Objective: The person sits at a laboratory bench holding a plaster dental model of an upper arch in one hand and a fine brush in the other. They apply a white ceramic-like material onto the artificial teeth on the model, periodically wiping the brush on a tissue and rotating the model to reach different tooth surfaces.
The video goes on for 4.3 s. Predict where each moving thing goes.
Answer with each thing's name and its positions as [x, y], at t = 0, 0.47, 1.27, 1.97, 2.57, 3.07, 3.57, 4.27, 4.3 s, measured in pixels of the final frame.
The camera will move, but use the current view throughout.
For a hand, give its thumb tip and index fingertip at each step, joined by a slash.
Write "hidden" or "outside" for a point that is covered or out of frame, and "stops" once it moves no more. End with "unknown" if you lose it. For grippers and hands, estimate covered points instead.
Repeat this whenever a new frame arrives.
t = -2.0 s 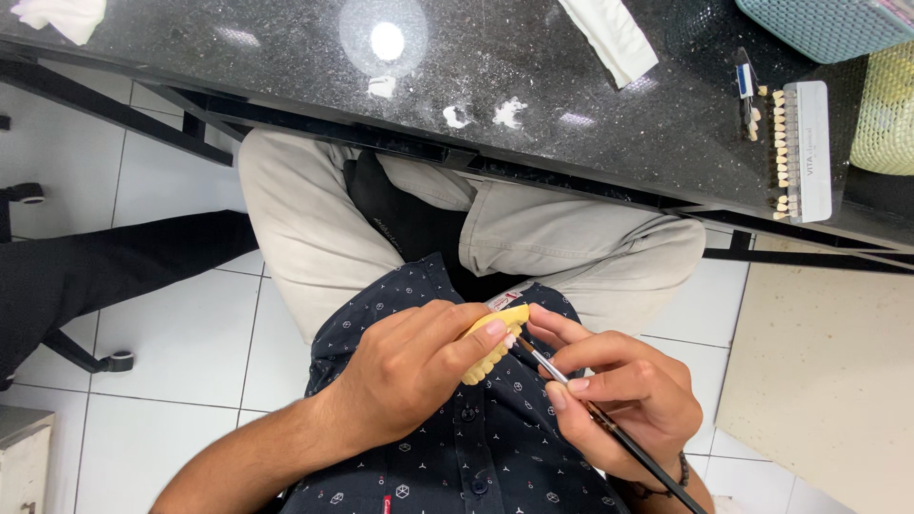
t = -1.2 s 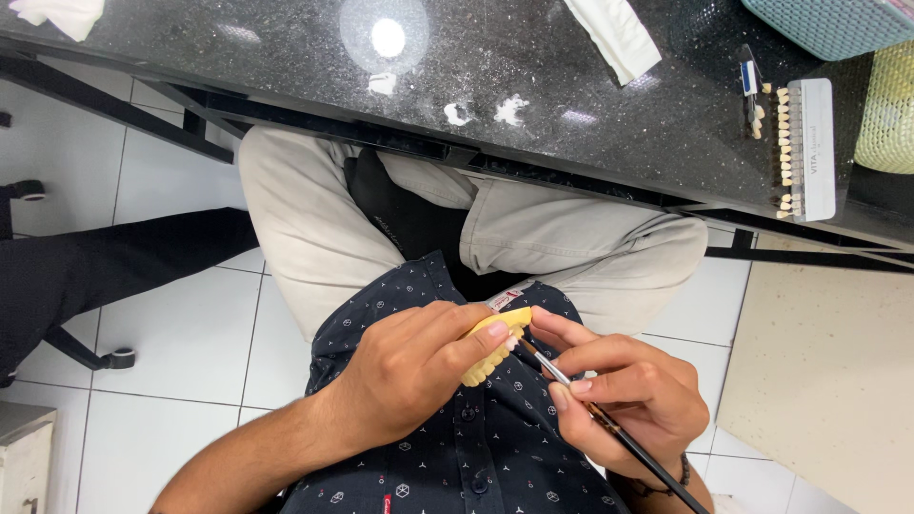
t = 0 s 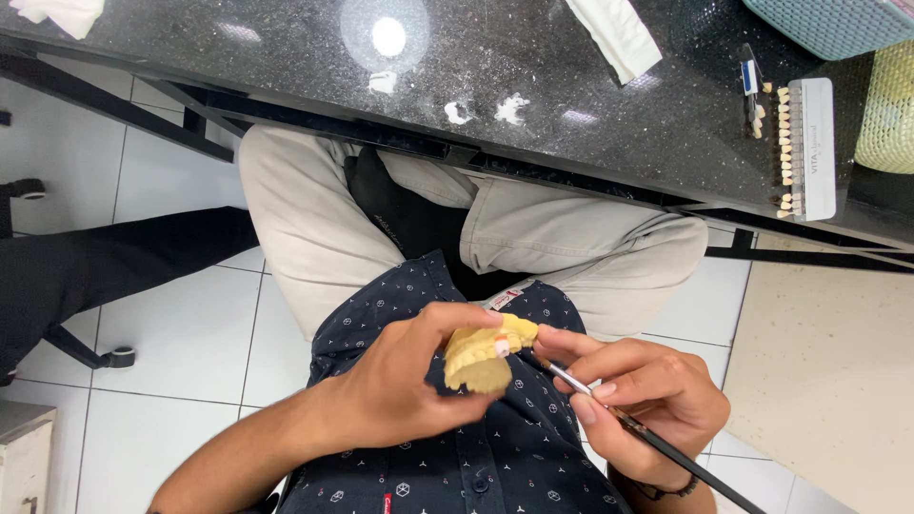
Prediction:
yellow plaster dental model: [483, 353] [471, 373] [491, 351] [440, 316] [426, 299] [437, 309] [478, 319] [462, 367] [461, 366]
fine black-handled brush: [651, 437] [659, 441] [644, 428] [750, 199] [822, 45] [730, 127] [653, 394] [698, 388] [695, 387]
left hand: [494, 396]/[494, 313] [492, 440]/[496, 329] [487, 361]/[500, 319] [466, 383]/[462, 270] [455, 365]/[445, 254] [468, 372]/[451, 262] [480, 336]/[477, 296] [463, 423]/[494, 327] [458, 427]/[492, 326]
right hand: [580, 391]/[601, 384] [586, 390]/[606, 388] [578, 371]/[596, 371] outside [802, 1]/[779, 17] [679, 91]/[687, 89] [569, 353]/[588, 341] [602, 379]/[604, 362] [597, 377]/[600, 358]

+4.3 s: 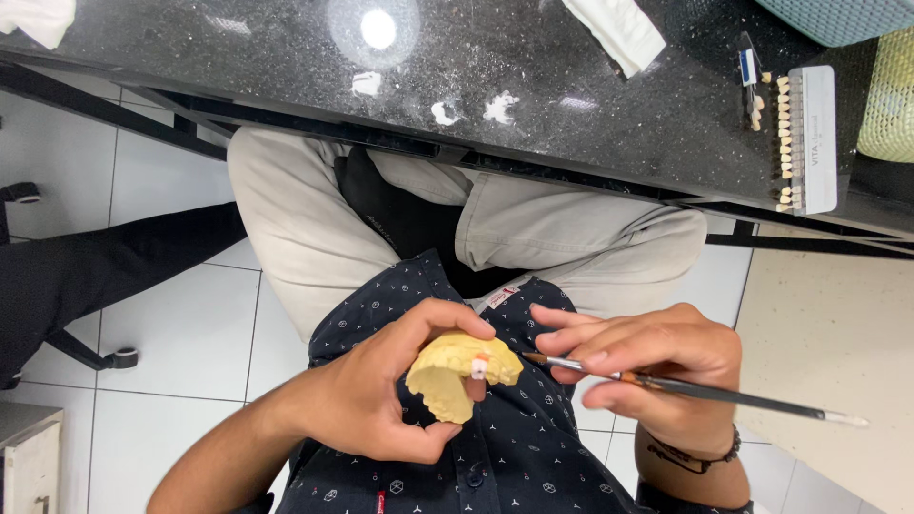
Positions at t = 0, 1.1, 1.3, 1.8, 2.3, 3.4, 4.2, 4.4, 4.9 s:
fine black-handled brush: [691, 390] [681, 430] [680, 429] [679, 429] [679, 433] [621, 458] [618, 463] [618, 464] [611, 459]
left hand: [455, 431]/[487, 329] [474, 361]/[487, 318] [472, 360]/[486, 319] [471, 362]/[486, 321] [474, 360]/[489, 323] [475, 360]/[474, 318] [477, 357]/[474, 314] stops
right hand: [593, 379]/[595, 361] [546, 382]/[569, 380] [543, 381]/[566, 378] [541, 380]/[563, 377] [544, 384]/[565, 379] [522, 392]/[550, 386] stops

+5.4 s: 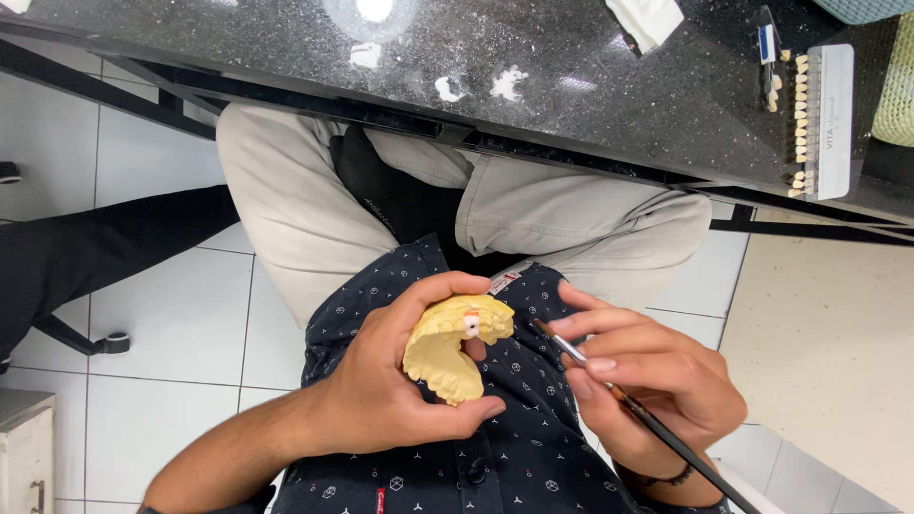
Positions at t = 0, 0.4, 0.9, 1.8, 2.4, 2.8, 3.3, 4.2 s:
yellow plaster dental model: [448, 343] [470, 349] [470, 352] [479, 360] [457, 343] [473, 338] stops
fine black-handled brush: [660, 431] [635, 447] [634, 450] [639, 448] [637, 425] [635, 430] [638, 436] [636, 444]
left hand: [493, 410]/[487, 286] [490, 352]/[480, 296] [488, 355]/[478, 303] [488, 351]/[494, 309] [499, 415]/[491, 286] [492, 364]/[486, 287] [488, 356]/[487, 295] [487, 356]/[491, 293]
right hand: [573, 366]/[598, 356] [548, 382]/[567, 379] [544, 386]/[563, 384] [551, 385]/[571, 383] [554, 364]/[570, 351] [550, 365]/[568, 360] [546, 373]/[567, 367] [549, 374]/[573, 373]

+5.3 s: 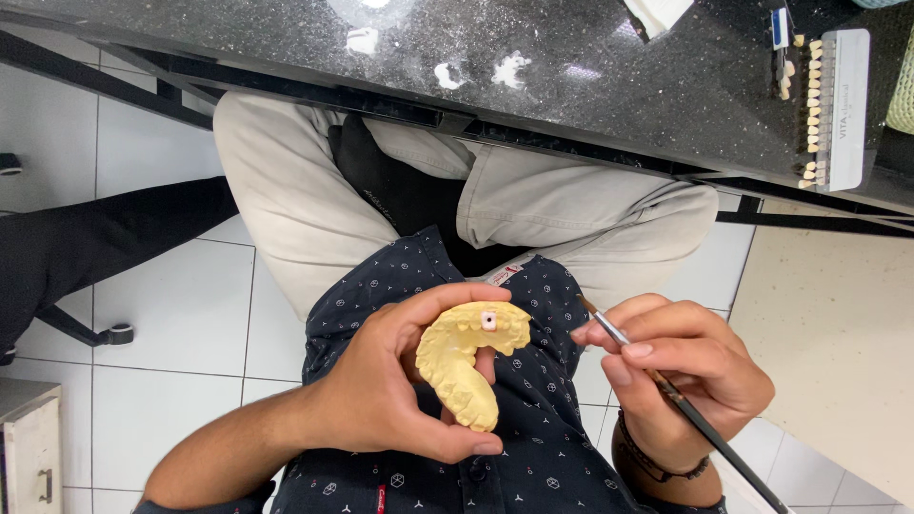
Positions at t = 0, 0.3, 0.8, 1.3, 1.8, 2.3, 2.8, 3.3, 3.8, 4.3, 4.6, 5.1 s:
yellow plaster dental model: [463, 354] [466, 371] [459, 400] [461, 400] [468, 385] [495, 387] [494, 387] [495, 386] [495, 387] [495, 384] [474, 365] [471, 367]
fine black-handled brush: [694, 417] [663, 435] [686, 437] [686, 436] [700, 422] [688, 461] [684, 470] [684, 467] [683, 468] [704, 457] [649, 439] [590, 434]
left hand: [486, 447]/[510, 298] [479, 459]/[515, 321] [470, 482]/[512, 351] [472, 478]/[514, 346] [489, 442]/[506, 331] [505, 391]/[513, 373] [505, 394]/[519, 385] [503, 393]/[521, 384] [504, 394]/[520, 383] [504, 392]/[499, 370] [479, 364]/[469, 343] [483, 352]/[458, 356]
right hand: [613, 349]/[635, 343] [584, 376]/[602, 366] [591, 390]/[609, 390] [584, 386]/[602, 389] [603, 393]/[616, 384] [585, 424]/[610, 418] [574, 432]/[600, 424] [576, 427]/[604, 421] [578, 430]/[605, 422] [606, 423]/[633, 413] [586, 408]/[591, 387] [493, 429]/[549, 393]

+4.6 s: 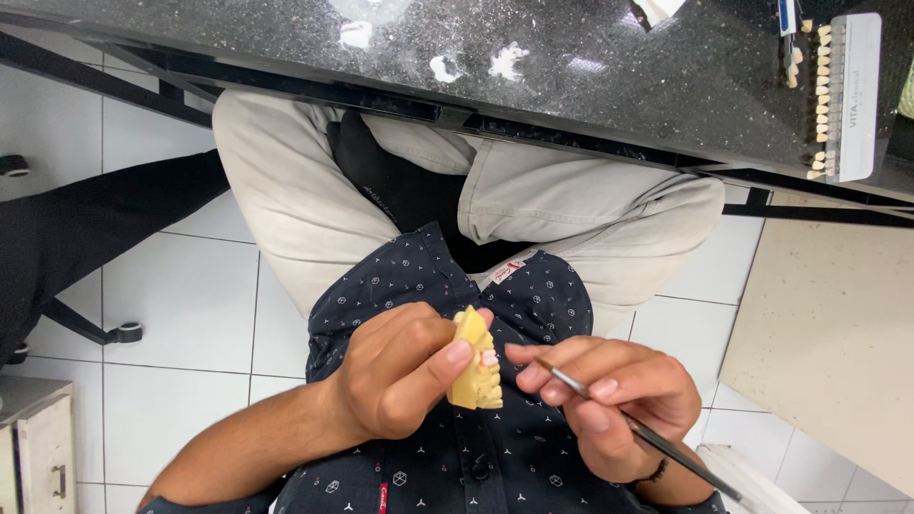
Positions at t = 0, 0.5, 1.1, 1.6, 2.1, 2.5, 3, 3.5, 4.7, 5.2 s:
yellow plaster dental model: [474, 363] [470, 365] [495, 348] [487, 336] [487, 338] [485, 338] [487, 339] [493, 338] [505, 355] [504, 356]
fine black-handled brush: [651, 437] [591, 432] [639, 428] [694, 399] [695, 382] [696, 379] [696, 377] [704, 384] [669, 482] [665, 485]
left hand: [479, 362]/[468, 340] [483, 349]/[456, 353] [513, 406]/[464, 315] [513, 387]/[452, 314] [514, 385]/[458, 310] [514, 386]/[457, 311] [515, 388]/[461, 315] [510, 393]/[466, 329] [482, 410]/[463, 383] [483, 412]/[464, 385]
right hand: [587, 406]/[593, 384] [493, 427]/[549, 391] [569, 406]/[592, 376] [584, 363]/[604, 352] [578, 354]/[602, 351] [579, 353]/[600, 351] [581, 354]/[600, 354] [587, 363]/[609, 364] [567, 441]/[600, 423] [563, 444]/[595, 423]

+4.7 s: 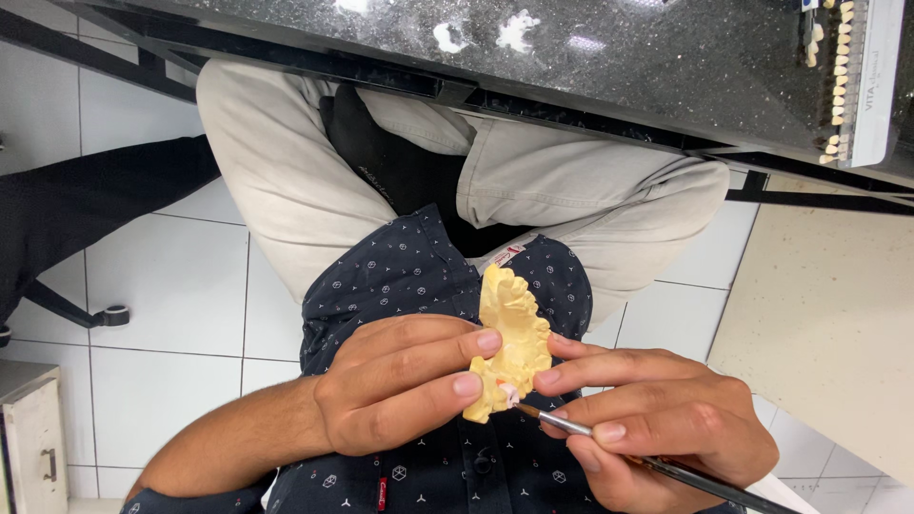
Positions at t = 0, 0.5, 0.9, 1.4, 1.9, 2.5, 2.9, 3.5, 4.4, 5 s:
yellow plaster dental model: [510, 343] [509, 344] [508, 342] [508, 317] [520, 162] [523, 178] stops
fine black-handled brush: [678, 473] [674, 475] [673, 473] [685, 445] [683, 315] [687, 347] [685, 353] stops
left hand: [485, 399]/[467, 372] [486, 401]/[468, 374] [483, 394]/[466, 370] [494, 353]/[471, 332] [509, 208]/[487, 156] [510, 222]/[488, 179] stops
right hand: [573, 430]/[608, 413] [569, 433]/[604, 413] [569, 432]/[603, 414] [577, 388]/[608, 377] [568, 233]/[595, 234] [561, 253]/[590, 257] [559, 256]/[586, 262] stops

